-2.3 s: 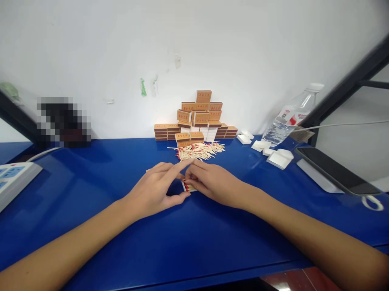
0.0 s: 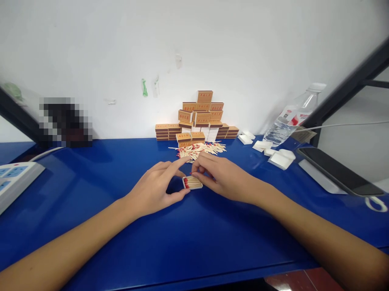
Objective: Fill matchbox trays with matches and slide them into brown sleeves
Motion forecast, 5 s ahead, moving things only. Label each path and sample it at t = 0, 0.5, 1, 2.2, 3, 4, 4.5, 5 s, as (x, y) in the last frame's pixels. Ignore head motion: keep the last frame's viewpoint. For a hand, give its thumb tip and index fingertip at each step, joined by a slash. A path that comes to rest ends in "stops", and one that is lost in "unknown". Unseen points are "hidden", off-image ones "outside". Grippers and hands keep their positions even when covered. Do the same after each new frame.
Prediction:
white matchbox tray: (193, 183) (192, 182) (191, 181) (189, 172) (192, 167) (192, 166) (193, 158) (178, 157)
brown matchbox sleeve: hidden hidden hidden (162, 173) (168, 169) (175, 168) (179, 159) (180, 155)
left hand: (186, 188)/(193, 157) (185, 188)/(192, 159) (185, 186)/(192, 163) (182, 177)/(183, 152) (165, 179)/(165, 171) (171, 177)/(176, 163) (171, 163)/(174, 154) (176, 165)/(176, 149)
right hand: (196, 175)/(195, 177) (200, 179)/(201, 180) (200, 171)/(202, 174) (195, 180)/(192, 169) (198, 175)/(197, 163) (197, 172)/(195, 161) (197, 166)/(197, 155) (189, 167)/(187, 146)

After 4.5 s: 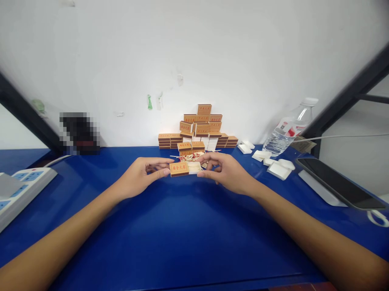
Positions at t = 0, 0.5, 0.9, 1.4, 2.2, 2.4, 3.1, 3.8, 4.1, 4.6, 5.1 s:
white matchbox tray: (193, 167) (178, 167) (164, 150) hidden hidden hidden hidden hidden hidden hidden hidden
brown matchbox sleeve: (179, 169) (180, 166) (167, 150) (170, 133) (175, 133) stops
brown matchbox sleeve: (224, 135) (224, 135) (224, 135) (224, 135) (224, 135) (224, 135) (231, 137) (220, 150) (190, 175) (185, 182) (181, 176)
left hand: (171, 172)/(175, 163) (177, 174)/(177, 159) (166, 155)/(165, 146) (167, 136)/(164, 132) (170, 160)/(170, 162) (171, 169)/(171, 168) (185, 188)/(183, 187) (187, 185)/(184, 171) (184, 185)/(181, 182) (186, 188)/(188, 179) (181, 182)/(183, 170)
right hand: (196, 175)/(197, 165) (188, 177)/(187, 156) (193, 166)/(190, 150) (206, 159)/(201, 161) (236, 143)/(232, 144) (234, 148)/(232, 150) (234, 135)/(234, 139) (222, 145)/(227, 155) (194, 174)/(197, 181) (210, 162)/(212, 166) (246, 147)/(247, 149)

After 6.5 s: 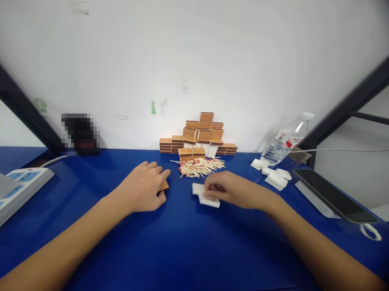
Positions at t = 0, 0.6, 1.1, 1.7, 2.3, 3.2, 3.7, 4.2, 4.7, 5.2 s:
white matchbox tray: (199, 190) (195, 194) (187, 193) (187, 194) (187, 193) stops
white matchbox tray: (210, 200) (202, 207) (220, 188) (228, 181) stops
small bunch of red-tipped matches: hidden hidden hidden hidden (218, 164) (218, 164) (198, 184) (193, 184) (192, 181) (189, 189)
left hand: (164, 190)/(168, 175) (187, 199)/(191, 184) (188, 201)/(181, 198) (186, 203)/(186, 185) (185, 199)/(181, 190) (186, 196)/(182, 188) (191, 191)/(192, 181) (188, 186)/(191, 185) (181, 175)/(183, 175) (179, 173)/(181, 172)
right hand: (206, 192)/(212, 197) (200, 187)/(208, 188) (222, 197)/(230, 193) (219, 161)/(222, 160) (219, 164)/(221, 165) (220, 164)/(223, 167) (201, 186)/(204, 188) (196, 189)/(198, 190) (194, 185)/(195, 188) (194, 185)/(192, 187)

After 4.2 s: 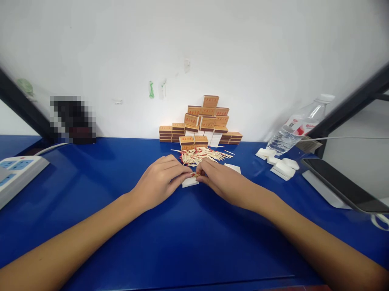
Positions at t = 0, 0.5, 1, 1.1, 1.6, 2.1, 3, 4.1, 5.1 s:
small bunch of red-tipped matches: (194, 174) (194, 171) (190, 179) (190, 181) hidden hidden hidden hidden hidden
small bunch of red-tipped matches: hidden hidden hidden (184, 162) (184, 162) (191, 160) (193, 167) (192, 178) hidden
left hand: (190, 176)/(193, 175) (182, 164)/(184, 164) (179, 161)/(182, 161) (180, 162)/(182, 162) (182, 162)/(183, 162) (187, 161)/(186, 162) (187, 187)/(194, 168) (189, 187)/(195, 168) (190, 185)/(196, 166)
right hand: (198, 178)/(200, 180) (196, 175)/(197, 177) (196, 175)/(194, 177) (197, 174)/(197, 177) (200, 180)/(203, 182) (188, 172)/(189, 164) (196, 172)/(198, 172) (196, 176)/(195, 180) (208, 172)/(207, 175)

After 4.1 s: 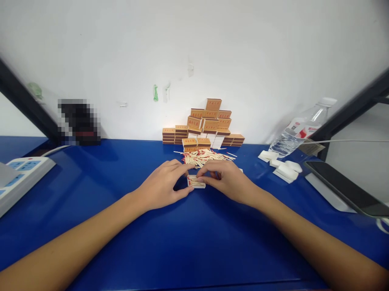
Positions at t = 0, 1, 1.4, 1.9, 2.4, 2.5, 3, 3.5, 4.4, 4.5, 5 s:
white matchbox tray: (196, 182) (196, 181) (196, 177) (196, 180) (196, 180) (196, 180) (199, 183) (199, 183) (198, 184) (199, 185) (200, 189)
small bunch of red-tipped matches: hidden hidden (207, 174) (205, 184) (203, 184) (203, 180) (199, 182) hidden hidden hidden hidden
left hand: (192, 188)/(198, 169) (193, 186)/(199, 168) (193, 182)/(199, 165) (194, 184)/(198, 166) (192, 186)/(197, 166) (193, 186)/(197, 167) (196, 190)/(200, 168) (194, 190)/(200, 170) (195, 191)/(200, 171) (195, 192)/(200, 171) (196, 196)/(201, 180)
right hand: (198, 178)/(198, 181) (210, 173)/(210, 176) (217, 172)/(217, 175) (204, 175)/(201, 177) (208, 187)/(215, 190) (209, 183)/(213, 187) (203, 183)/(204, 183) (203, 183)/(202, 184) (201, 186)/(206, 189) (202, 185)/(206, 188) (202, 164)/(206, 166)

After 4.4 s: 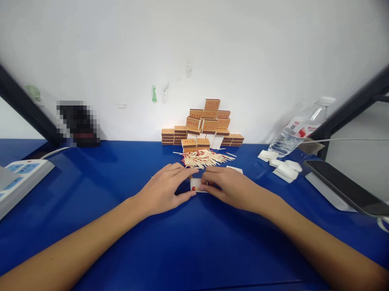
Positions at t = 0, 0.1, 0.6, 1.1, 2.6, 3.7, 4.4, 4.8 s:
small bunch of red-tipped matches: hidden hidden (197, 162) (200, 161) (197, 181) hidden hidden hidden
left hand: (195, 192)/(200, 172) (195, 193)/(200, 172) (196, 197)/(201, 181) (196, 197)/(202, 179) (192, 189)/(197, 165) (195, 192)/(202, 168) (194, 191)/(202, 166) (193, 190)/(199, 166)
right hand: (201, 187)/(206, 190) (202, 185)/(206, 189) (202, 164)/(205, 166) (202, 164)/(205, 167) (205, 179)/(209, 183) (208, 165)/(211, 166) (212, 167)/(215, 170) (217, 164)/(220, 169)

